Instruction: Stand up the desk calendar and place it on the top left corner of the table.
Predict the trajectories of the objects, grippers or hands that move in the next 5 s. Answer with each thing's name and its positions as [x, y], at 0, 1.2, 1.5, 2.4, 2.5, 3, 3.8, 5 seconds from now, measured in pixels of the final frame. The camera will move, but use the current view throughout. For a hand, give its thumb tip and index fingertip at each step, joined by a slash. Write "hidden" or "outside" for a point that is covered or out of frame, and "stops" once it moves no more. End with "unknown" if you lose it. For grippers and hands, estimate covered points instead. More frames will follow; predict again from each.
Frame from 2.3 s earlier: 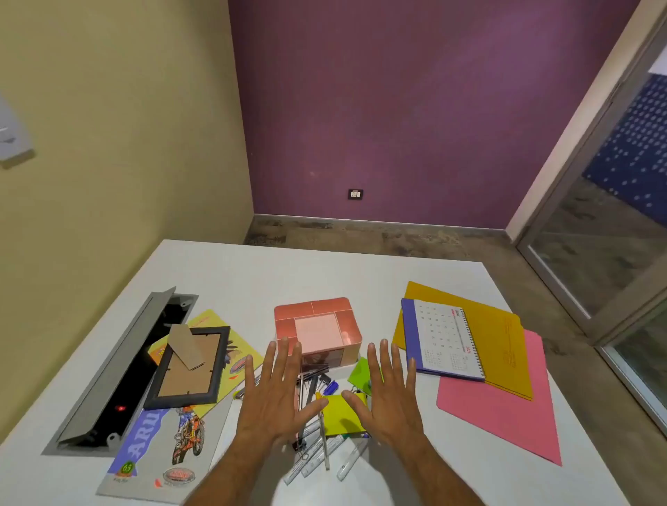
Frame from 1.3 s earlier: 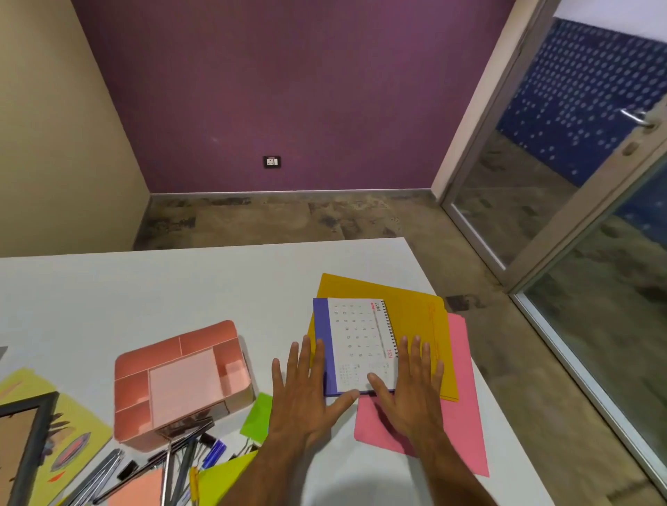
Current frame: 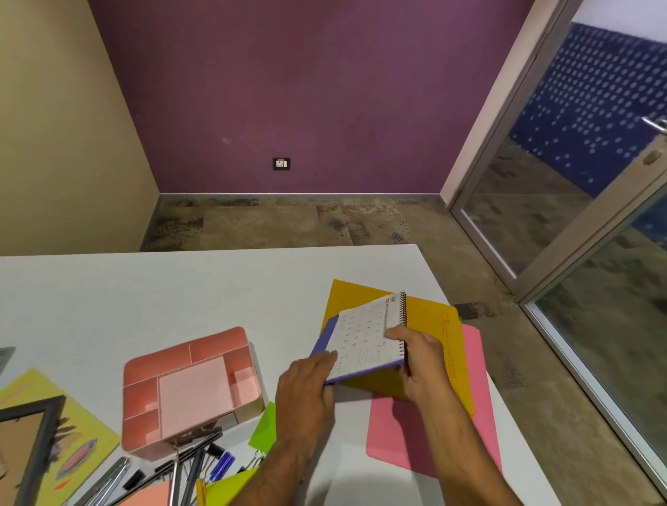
spiral desk calendar: [363, 338] [264, 363] [256, 361] [238, 371] [237, 371] [192, 360] [28, 269] outside
left hand: [324, 387]/[331, 359] [197, 406]/[185, 379] [182, 406]/[172, 376] [164, 412]/[143, 387] [160, 411]/[131, 385] [68, 397]/[54, 367] outside outside
right hand: [387, 325]/[386, 331] [326, 346]/[345, 343] [318, 346]/[337, 340] [303, 360]/[309, 369] [302, 362]/[307, 369] [258, 344]/[263, 340] [95, 250]/[82, 231] [56, 267]/[44, 245]

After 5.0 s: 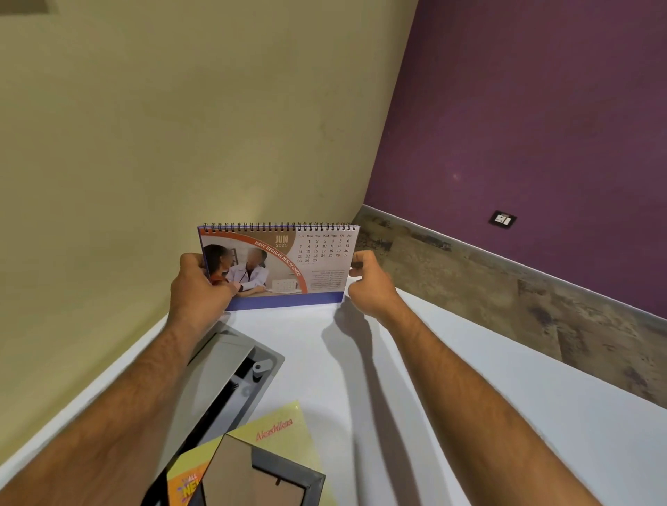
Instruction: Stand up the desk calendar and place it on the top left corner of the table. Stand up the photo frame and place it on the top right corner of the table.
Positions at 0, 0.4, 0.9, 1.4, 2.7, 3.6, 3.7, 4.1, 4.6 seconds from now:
black photo frame: [261, 478] [261, 478] [261, 478] outside outside outside outside outside outside
left hand: [233, 284]/[208, 262] [222, 287]/[183, 259] [245, 402]/[227, 391] outside/[208, 494] unknown
right hand: [355, 289]/[352, 258] [373, 314]/[375, 275] [326, 503]/[347, 461] outside outside unknown

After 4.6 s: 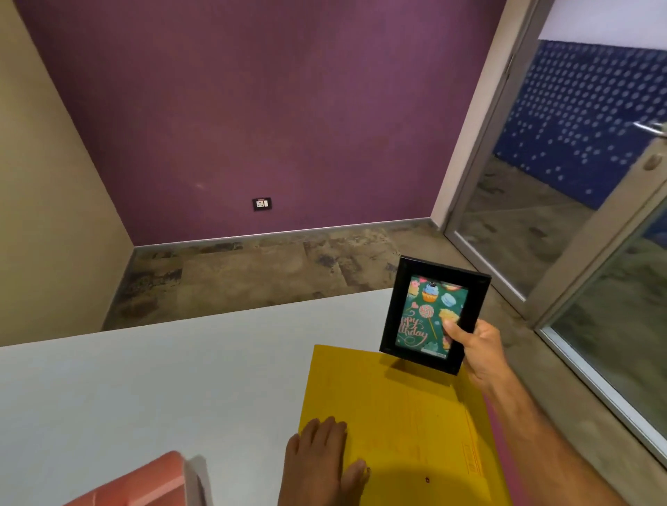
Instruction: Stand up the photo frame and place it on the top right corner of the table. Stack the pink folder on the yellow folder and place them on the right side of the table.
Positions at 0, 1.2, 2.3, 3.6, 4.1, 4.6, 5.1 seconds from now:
black photo frame: [434, 314] [417, 293] [415, 300] stops
yellow folder: [401, 428] [401, 428] [401, 422] [253, 435] [269, 457] [268, 462] [288, 467]
pink folder: [505, 459] [505, 459] [505, 459] [505, 459] outside outside outside
left hand: [369, 458]/[348, 436] [371, 474]/[346, 426] [357, 462]/[306, 414] outside/[109, 502] outside outside outside
right hand: [443, 322]/[444, 315] [426, 304]/[429, 297] [439, 364]/[436, 361] outside unknown

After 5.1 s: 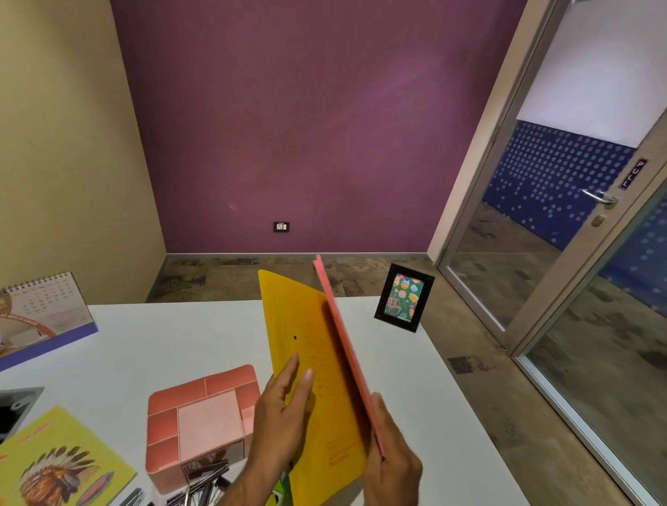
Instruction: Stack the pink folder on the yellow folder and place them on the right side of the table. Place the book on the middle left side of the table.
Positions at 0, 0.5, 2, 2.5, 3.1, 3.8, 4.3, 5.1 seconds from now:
yellow folder: [316, 386] [293, 474] [378, 346] [421, 323] [374, 309] [371, 317] [290, 350] [290, 350]
pink folder: [349, 355] [330, 375] [375, 395] [362, 363] [342, 344] [338, 341] stops
left hand: [312, 374]/[299, 350] [314, 402]/[276, 346] [300, 400]/[307, 382] [310, 363]/[310, 358] [300, 333]/[297, 332] [300, 332]/[298, 335] [299, 327]/[284, 316] [139, 382]/[108, 359]
right hand: [374, 428]/[376, 398] [332, 465]/[327, 428] [406, 428]/[412, 409] [401, 375]/[407, 361] [369, 345]/[379, 332] [363, 340]/[375, 342] [346, 323]/[362, 313] [164, 376]/[198, 328]

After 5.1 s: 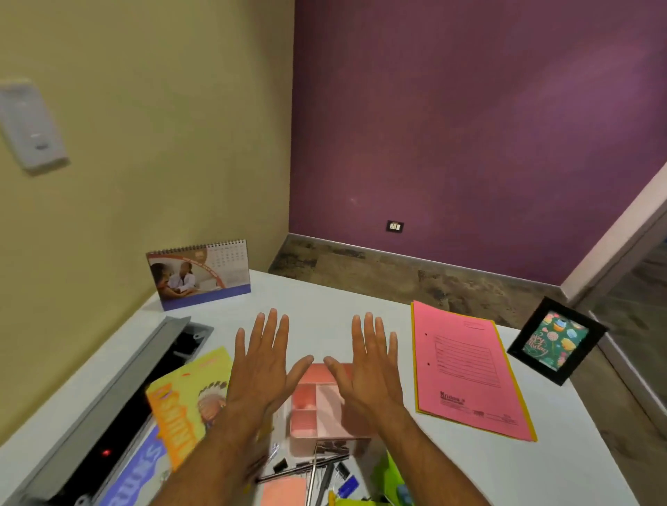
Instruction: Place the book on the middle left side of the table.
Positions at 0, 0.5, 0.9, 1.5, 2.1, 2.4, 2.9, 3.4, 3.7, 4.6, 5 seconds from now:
yellow notebook: [196, 402] [196, 402] [211, 417] [212, 412] [244, 390] [264, 383] [267, 386] [272, 387] [277, 384] [242, 372] [235, 364]
grey and purple motorbike notebook: [141, 472] [141, 472] [141, 472] [141, 472] [141, 472] [141, 472] [138, 470] [136, 465] [126, 453] [128, 365] [135, 314]
left hand: [304, 356]/[277, 325] [201, 385]/[162, 367] [189, 413]/[168, 433] [183, 423]/[181, 418] [188, 396]/[187, 385] [189, 425]/[167, 413] [184, 464]/[135, 427] [181, 456]/[123, 431] [185, 438]/[155, 413] [203, 338]/[198, 330] [193, 342]/[193, 325]
right hand: [323, 357]/[351, 319] [226, 391]/[257, 348] [208, 410]/[232, 418] [229, 403]/[243, 408] [256, 377]/[269, 371] [285, 379]/[286, 364] [284, 381]/[290, 364] [293, 385]/[295, 368] [297, 383]/[298, 367] [274, 372]/[275, 357] [256, 374]/[258, 352]

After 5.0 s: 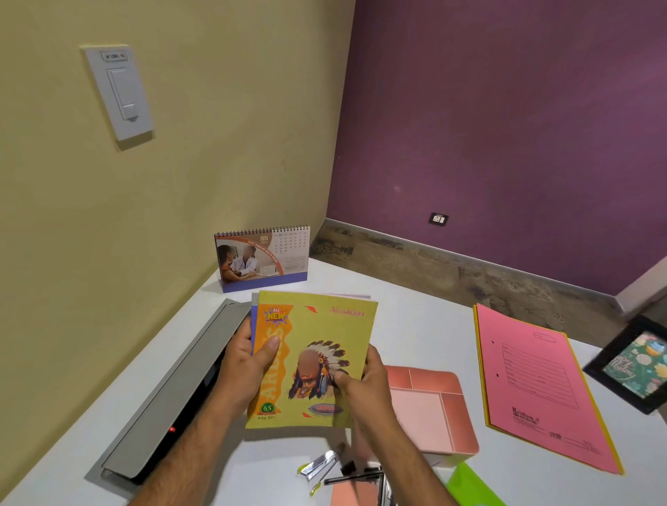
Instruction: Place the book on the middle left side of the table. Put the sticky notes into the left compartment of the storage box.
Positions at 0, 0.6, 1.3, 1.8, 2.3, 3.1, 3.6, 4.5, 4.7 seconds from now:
yellow notebook: [311, 360] [294, 379] [309, 324] [333, 300] [334, 309] stops
grey and purple motorbike notebook: [254, 313] [296, 344] hidden hidden hidden hidden hidden hidden hidden
left hand: [277, 336]/[277, 318] [258, 376]/[261, 350] [262, 348]/[267, 333] [297, 300]/[305, 300] [302, 306]/[304, 305] [350, 312]/[338, 295] [366, 392]/[343, 353] outside outside
right hand: [336, 374]/[339, 351] [326, 394]/[325, 373] [337, 371]/[333, 358] [361, 324]/[358, 322] [355, 327]/[361, 326] [370, 318]/[389, 304] [399, 394]/[434, 353] outside outside

